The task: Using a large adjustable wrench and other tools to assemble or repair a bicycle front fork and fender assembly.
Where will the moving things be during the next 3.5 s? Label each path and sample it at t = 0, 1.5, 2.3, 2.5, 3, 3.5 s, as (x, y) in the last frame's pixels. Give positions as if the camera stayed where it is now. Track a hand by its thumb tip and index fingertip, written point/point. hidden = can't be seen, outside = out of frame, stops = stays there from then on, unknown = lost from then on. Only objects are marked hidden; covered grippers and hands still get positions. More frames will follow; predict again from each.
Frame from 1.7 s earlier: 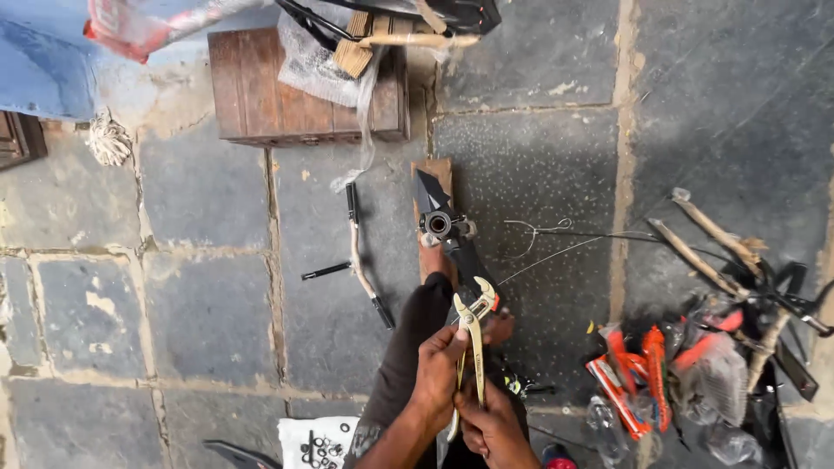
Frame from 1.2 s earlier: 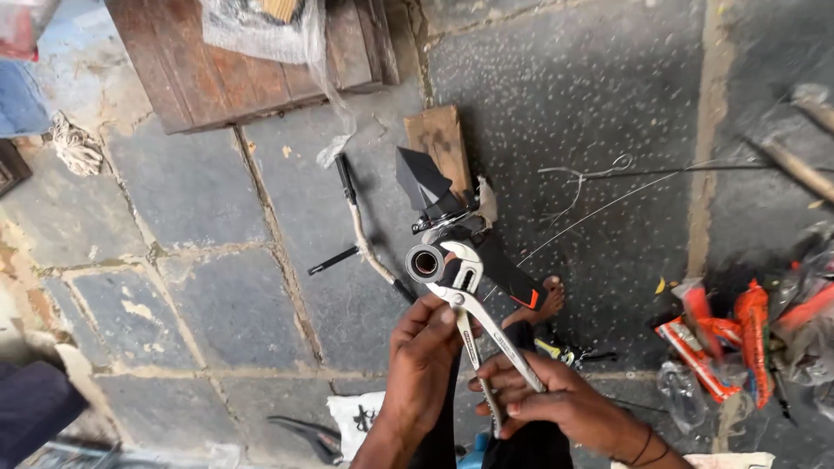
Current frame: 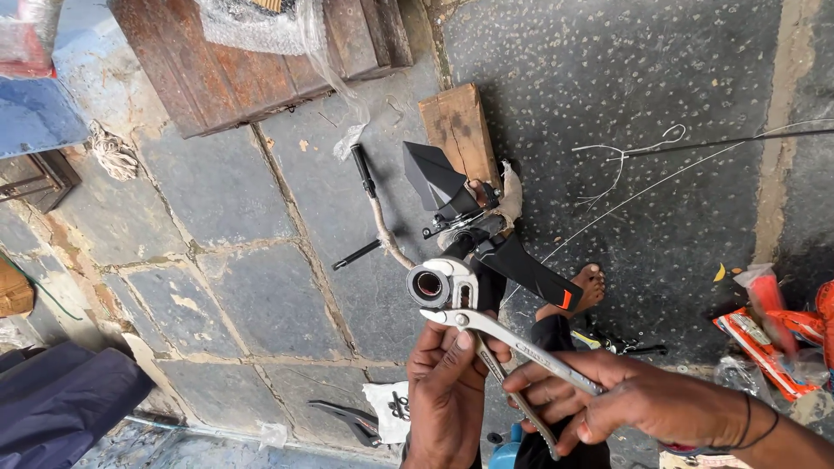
silver adjustable pliers wrench: (485, 331) (495, 327) (514, 322) (510, 320) (506, 327) (477, 345)
left hand: (467, 335)/(472, 313) (475, 329)/(497, 315) (486, 330)/(504, 309) (485, 328)/(503, 310) (480, 296)/(509, 325) (483, 319)/(482, 358)
right hand: (591, 427)/(510, 385) outside/(503, 408) outside/(592, 419) outside/(568, 417) outside/(556, 468) outside/(557, 464)

